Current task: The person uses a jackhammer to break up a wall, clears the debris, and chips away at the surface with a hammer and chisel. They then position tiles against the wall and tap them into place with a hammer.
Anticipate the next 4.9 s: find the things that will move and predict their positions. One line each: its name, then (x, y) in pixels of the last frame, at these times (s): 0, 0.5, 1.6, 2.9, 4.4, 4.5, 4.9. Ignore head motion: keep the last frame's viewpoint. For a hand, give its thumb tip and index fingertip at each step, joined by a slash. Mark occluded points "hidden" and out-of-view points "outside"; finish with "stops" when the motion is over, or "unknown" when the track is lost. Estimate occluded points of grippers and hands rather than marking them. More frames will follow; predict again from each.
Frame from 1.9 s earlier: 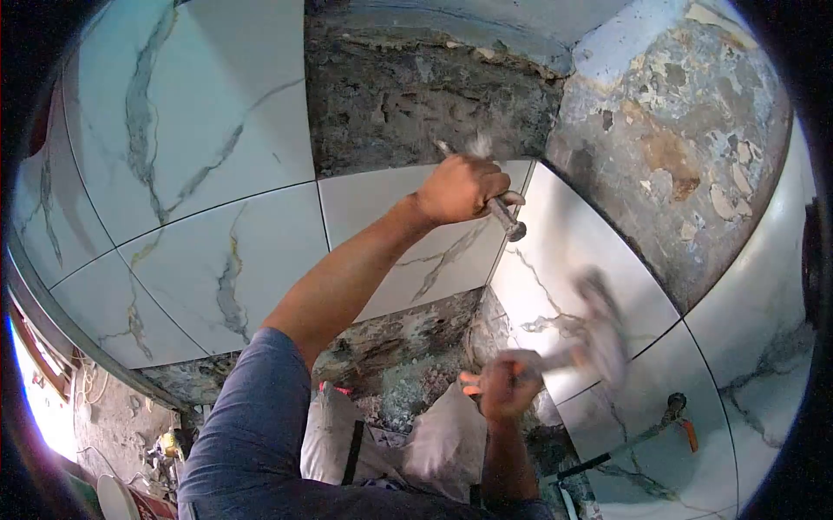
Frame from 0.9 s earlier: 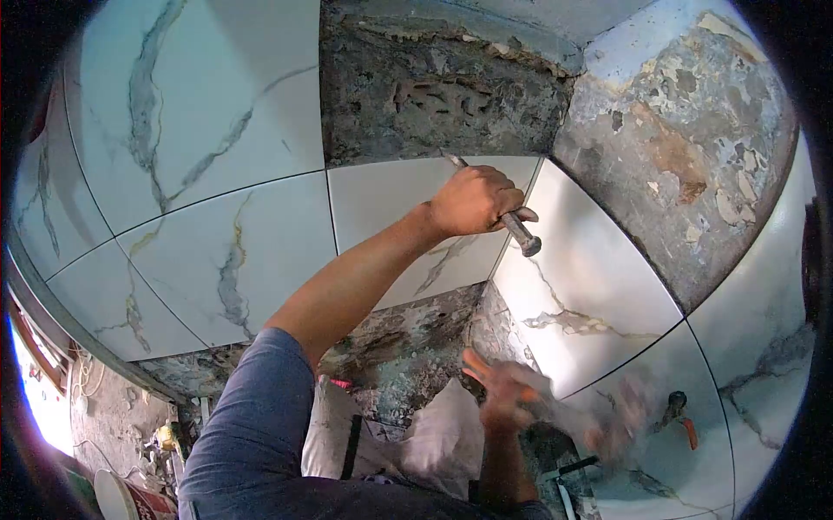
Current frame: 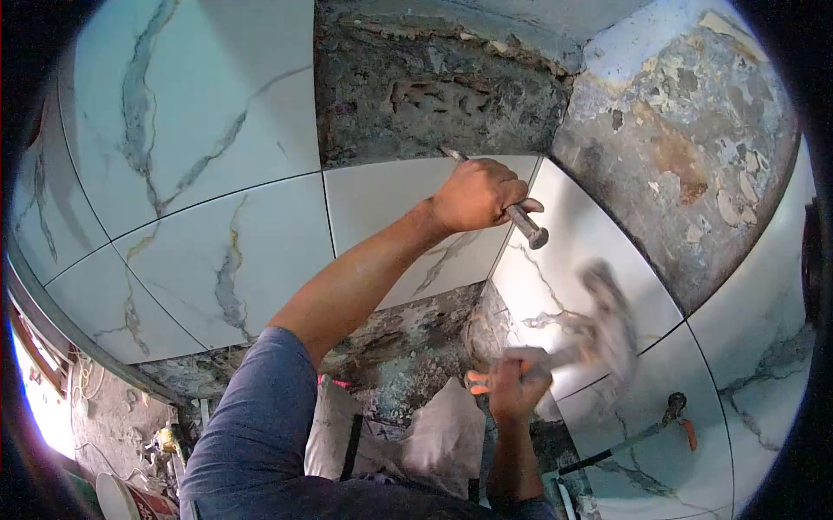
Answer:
steel hand chisel: (500, 199) (500, 199) (497, 195) (500, 191) (311, 472) (310, 469) (304, 491)
claw hammer with orange handle: (566, 355) (571, 356) (544, 325) (551, 317) (421, 387) stops
left hand: (531, 217)/(510, 200) (527, 210)/(507, 197) (530, 208)/(511, 192) (536, 197)/(513, 182) (320, 472)/(318, 470) (315, 474)/(313, 471) (311, 497)/(308, 495)
right hand: (508, 353)/(507, 360) (516, 352)/(513, 363) (489, 353)/(493, 352) (499, 351)/(497, 354) (394, 392)/(403, 381) stops

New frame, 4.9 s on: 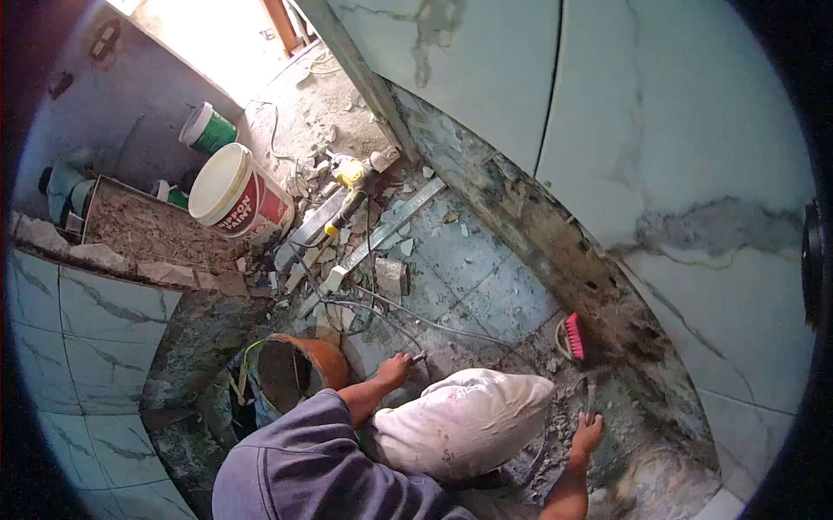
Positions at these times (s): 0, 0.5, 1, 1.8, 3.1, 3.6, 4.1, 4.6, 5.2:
steel hand chisel: (411, 360) (395, 372) (395, 372) (395, 372) hidden hidden hidden hidden hidden
claw hammer with orange handle: (590, 406) (591, 413) (568, 385) (582, 434) stops
yellow and black electric jackhammer: (350, 174) (353, 174) (349, 188) outside hidden hidden hidden hidden hidden
left hand: (407, 367)/(408, 362) (364, 218)/(345, 202) (315, 207)/(316, 184) outside unknown
right hand: (583, 415)/(595, 417) (578, 421)/(584, 421) (555, 396)/(568, 386) outside unknown

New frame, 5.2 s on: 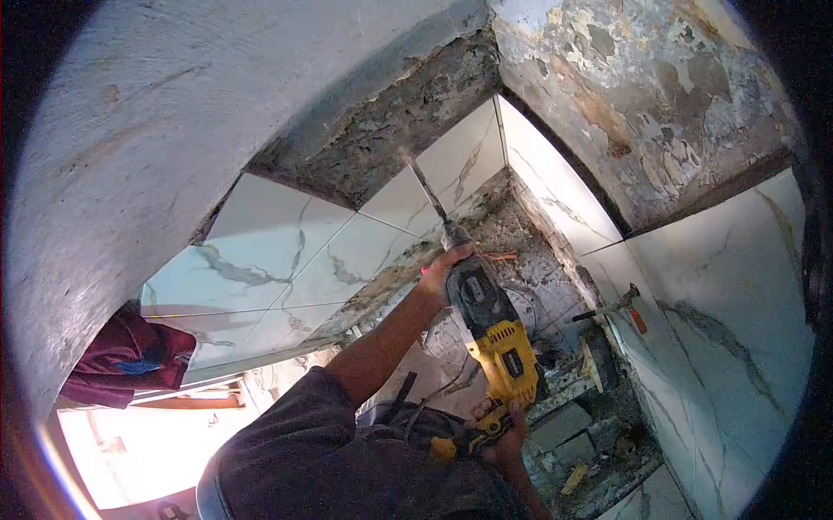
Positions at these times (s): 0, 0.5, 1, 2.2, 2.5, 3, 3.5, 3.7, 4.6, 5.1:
yellow and black electric jackhammer: (495, 333) (505, 335) (498, 331) (503, 338) (499, 336) (492, 323) (499, 322) (507, 338) (506, 325) (510, 321)
left hand: (467, 247)/(483, 257) (477, 249)/(491, 257) (465, 241)/(487, 255) (472, 251)/(486, 261) (464, 250)/(480, 259) (457, 235)/(474, 246) (462, 236)/(480, 247) (470, 245)/(490, 255) (474, 236)/(489, 249) (474, 227)/(486, 239)
right hand: (517, 403)/(492, 399) (523, 415)/(503, 405) (513, 410)/(494, 406) (510, 422)/(499, 412) (511, 417)/(498, 411) (505, 401)/(491, 403) (512, 408)/(497, 402) (505, 424)/(497, 416) (514, 414)/(505, 406) (514, 409)/(502, 407)

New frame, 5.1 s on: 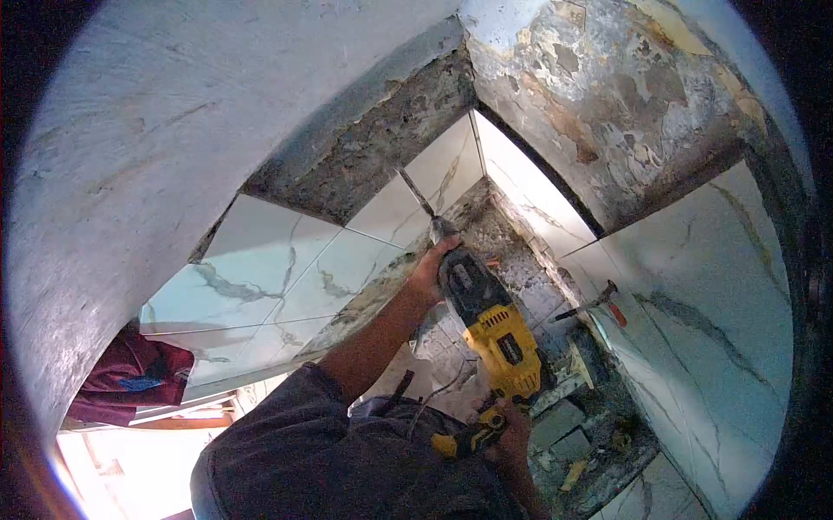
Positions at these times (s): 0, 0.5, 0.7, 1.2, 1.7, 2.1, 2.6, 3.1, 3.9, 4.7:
yellow and black electric jackhammer: (492, 321) (495, 328) (495, 320) (500, 315) (502, 313) (504, 312) (504, 310) (509, 325) (504, 315) (517, 332)
left hand: (454, 237)/(466, 248) (462, 243)/(480, 255) (460, 235)/(475, 247) (466, 230)/(476, 243) (466, 227)/(485, 243) (468, 228)/(479, 241) (469, 226)/(481, 241) (472, 243)/(483, 253) (467, 233)/(478, 245) (482, 241)/(493, 253)
right hand: (502, 403)/(491, 402) (503, 412)/(497, 406) (503, 404)/(496, 400) (509, 399)/(500, 395) (503, 400)/(497, 399) (509, 398)/(502, 395) (511, 394)/(501, 392) (518, 408)/(508, 399) (513, 405)/(504, 406) (521, 418)/(517, 410)

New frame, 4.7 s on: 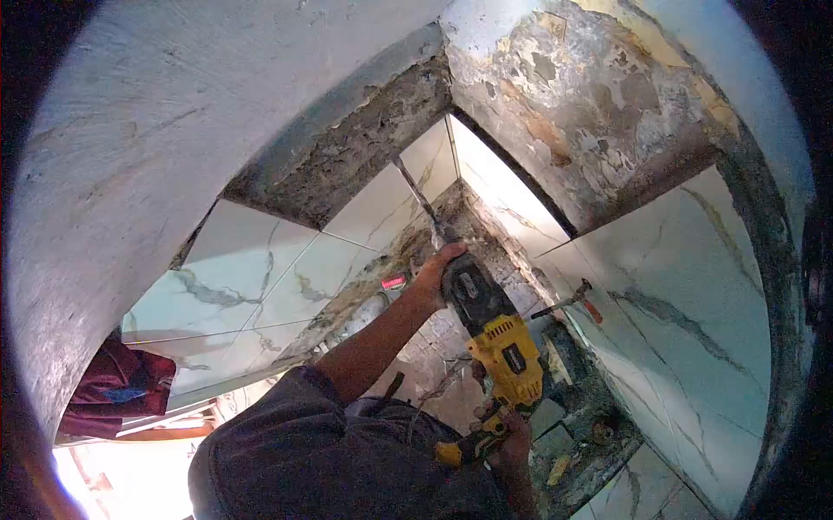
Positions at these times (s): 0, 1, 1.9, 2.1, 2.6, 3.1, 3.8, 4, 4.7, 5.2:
yellow and black electric jackhammer: (495, 330) (487, 324) (482, 307) (481, 308) (482, 304) (493, 317) (492, 301) (490, 299) (502, 313) (498, 321)
left hand: (458, 243)/(469, 255) (455, 238)/(462, 249) (450, 225)/(462, 240) (446, 225)/(457, 239) (442, 223)/(456, 235) (460, 231)/(470, 245) (459, 218)/(467, 231) (457, 217)/(464, 230) (464, 223)/(475, 237) (461, 233)/(472, 246)
right hand: (503, 414)/(498, 406) (503, 406)/(487, 403) (498, 389)/(484, 386) (490, 393)/(477, 390) (491, 394)/(483, 386) (501, 402)/(491, 399) (501, 386)/(493, 377) (498, 383)/(493, 374) (510, 403)/(503, 396) (507, 409)/(500, 399)

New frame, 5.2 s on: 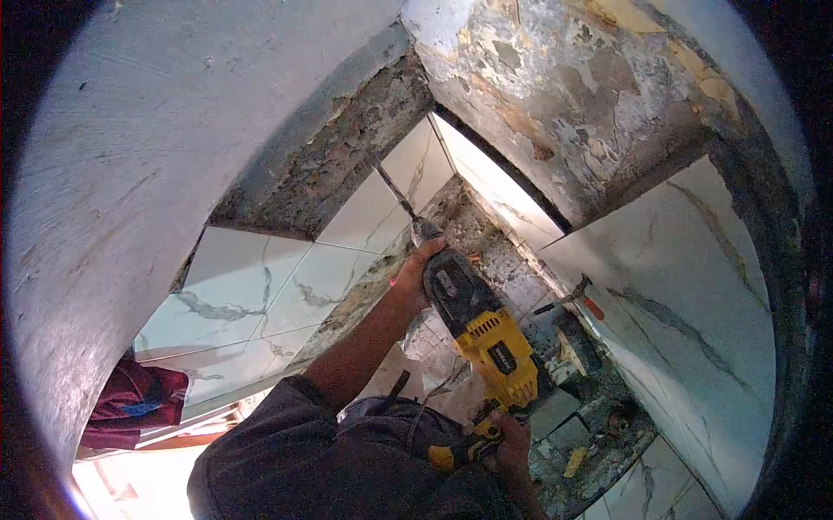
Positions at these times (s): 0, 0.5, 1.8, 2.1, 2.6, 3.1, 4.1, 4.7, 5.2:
yellow and black electric jackhammer: (483, 328) (481, 331) (486, 319) (485, 313) (492, 301) (497, 294) (484, 310) (436, 347) (426, 323)
left hand: (441, 239)/(454, 252) (440, 246)/(454, 258) (445, 235)/(466, 243) (438, 232)/(461, 236) (442, 219)/(461, 223) (444, 212)/(467, 221) (441, 230)/(459, 238) (403, 260)/(426, 267) (389, 237)/(412, 245)
right hand: (495, 416)/(490, 406) (500, 413)/(496, 399) (496, 406)/(516, 384) (495, 399)/(511, 382) (505, 387)/(520, 372) (509, 382)/(525, 359) (493, 391)/(508, 371) (433, 435)/(446, 417) (427, 413)/(445, 394)

